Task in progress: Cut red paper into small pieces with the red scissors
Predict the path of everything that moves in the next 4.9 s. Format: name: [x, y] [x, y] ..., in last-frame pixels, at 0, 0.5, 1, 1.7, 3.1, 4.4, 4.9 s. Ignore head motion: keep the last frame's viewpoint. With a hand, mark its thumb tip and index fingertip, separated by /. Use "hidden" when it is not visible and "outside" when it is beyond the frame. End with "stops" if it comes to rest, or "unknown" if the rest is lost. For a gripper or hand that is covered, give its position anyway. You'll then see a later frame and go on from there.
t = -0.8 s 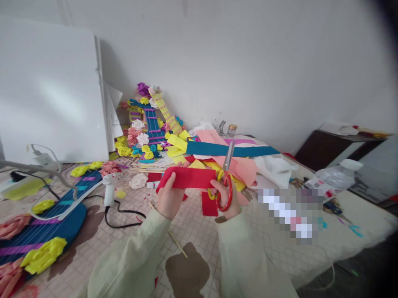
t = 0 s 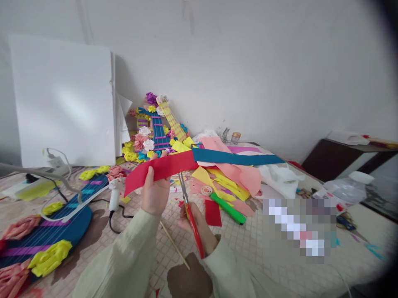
red paper strip: [162, 168] [169, 170] [165, 169] [176, 176] [178, 175] hidden [178, 175]
left hand: [152, 165]/[155, 153] [159, 168]/[162, 156] [153, 166]/[157, 153] [165, 172]/[168, 160] [168, 172]/[173, 161] unknown

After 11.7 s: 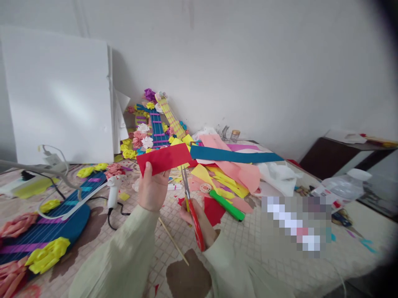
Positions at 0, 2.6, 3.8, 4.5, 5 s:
red-handled scissors: [190, 204] [187, 204] [187, 206] [215, 190] [231, 187]
red paper strip: [164, 159] [184, 172] [183, 171] [180, 176] [183, 198]
left hand: [149, 160]/[153, 153] [169, 170]/[174, 163] [168, 169]/[173, 159] [162, 174]/[169, 166] [180, 200]/[179, 194]
right hand: [178, 211]/[185, 209] [177, 212]/[186, 211] [174, 216]/[184, 210] [205, 190]/[204, 194] [218, 187]/[222, 189]

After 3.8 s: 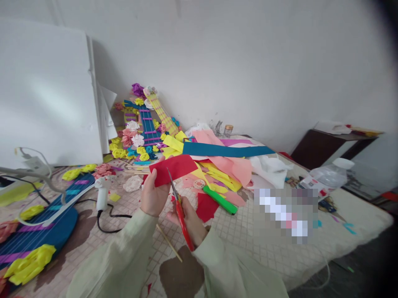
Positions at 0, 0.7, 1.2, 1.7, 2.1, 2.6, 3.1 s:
red-handled scissors: [178, 204] [206, 186] [222, 182] [228, 201] [217, 199] [213, 198] [218, 196]
red paper strip: [173, 169] [170, 174] [174, 196] [173, 208] [179, 213] [174, 209] [180, 210]
green-handled craft knife: [221, 200] [221, 200] [221, 200] [221, 200] [212, 197] [222, 194] [219, 194]
left hand: [156, 167]/[162, 157] [151, 173]/[158, 164] [171, 199]/[170, 192] [169, 209]/[168, 203] [173, 213]/[174, 206] [168, 210]/[169, 202] [174, 211]/[175, 203]
right hand: [165, 215]/[176, 208] [195, 187]/[195, 191] [209, 183]/[214, 184] [218, 208]/[224, 209] [218, 204]/[221, 203] [214, 203]/[216, 199] [209, 200]/[216, 204]

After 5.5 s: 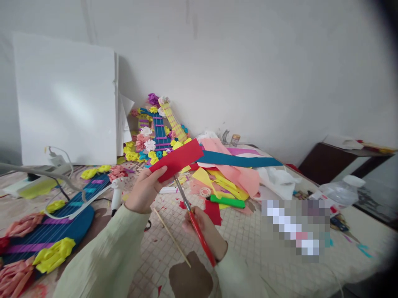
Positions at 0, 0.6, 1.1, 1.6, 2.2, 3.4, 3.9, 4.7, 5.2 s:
red paper strip: [177, 160] [167, 164] [169, 173] [174, 171] [180, 172] stops
left hand: [170, 166]/[170, 166] [161, 165]/[165, 160] [163, 171]/[171, 163] [165, 169]/[174, 159] [169, 169]/[175, 159] [172, 169]/[178, 162] [173, 170]/[179, 163] [171, 167]/[179, 162] [170, 166]/[180, 161]
right hand: [179, 227]/[188, 222] [177, 225]/[189, 219] [172, 223]/[182, 217] [173, 219]/[181, 215] [173, 221]/[181, 215] [175, 216]/[182, 213] [175, 217]/[182, 214] [176, 215]/[182, 215] [177, 214]/[183, 215]

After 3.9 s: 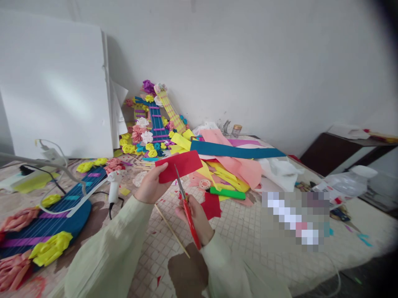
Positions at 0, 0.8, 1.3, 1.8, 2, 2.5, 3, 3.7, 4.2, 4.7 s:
red paper strip: [178, 166] [179, 164] [179, 164] [180, 165] [180, 165] [180, 164] [180, 164] [184, 167] [188, 170] [190, 171]
left hand: [169, 162]/[175, 155] [166, 159]/[176, 153] [166, 158]/[177, 152] [164, 157]/[176, 153] [164, 157]/[176, 153] [164, 157]/[175, 155] [164, 157]/[174, 154] [169, 159]/[181, 154] [175, 163]/[186, 155] [177, 166]/[186, 155]

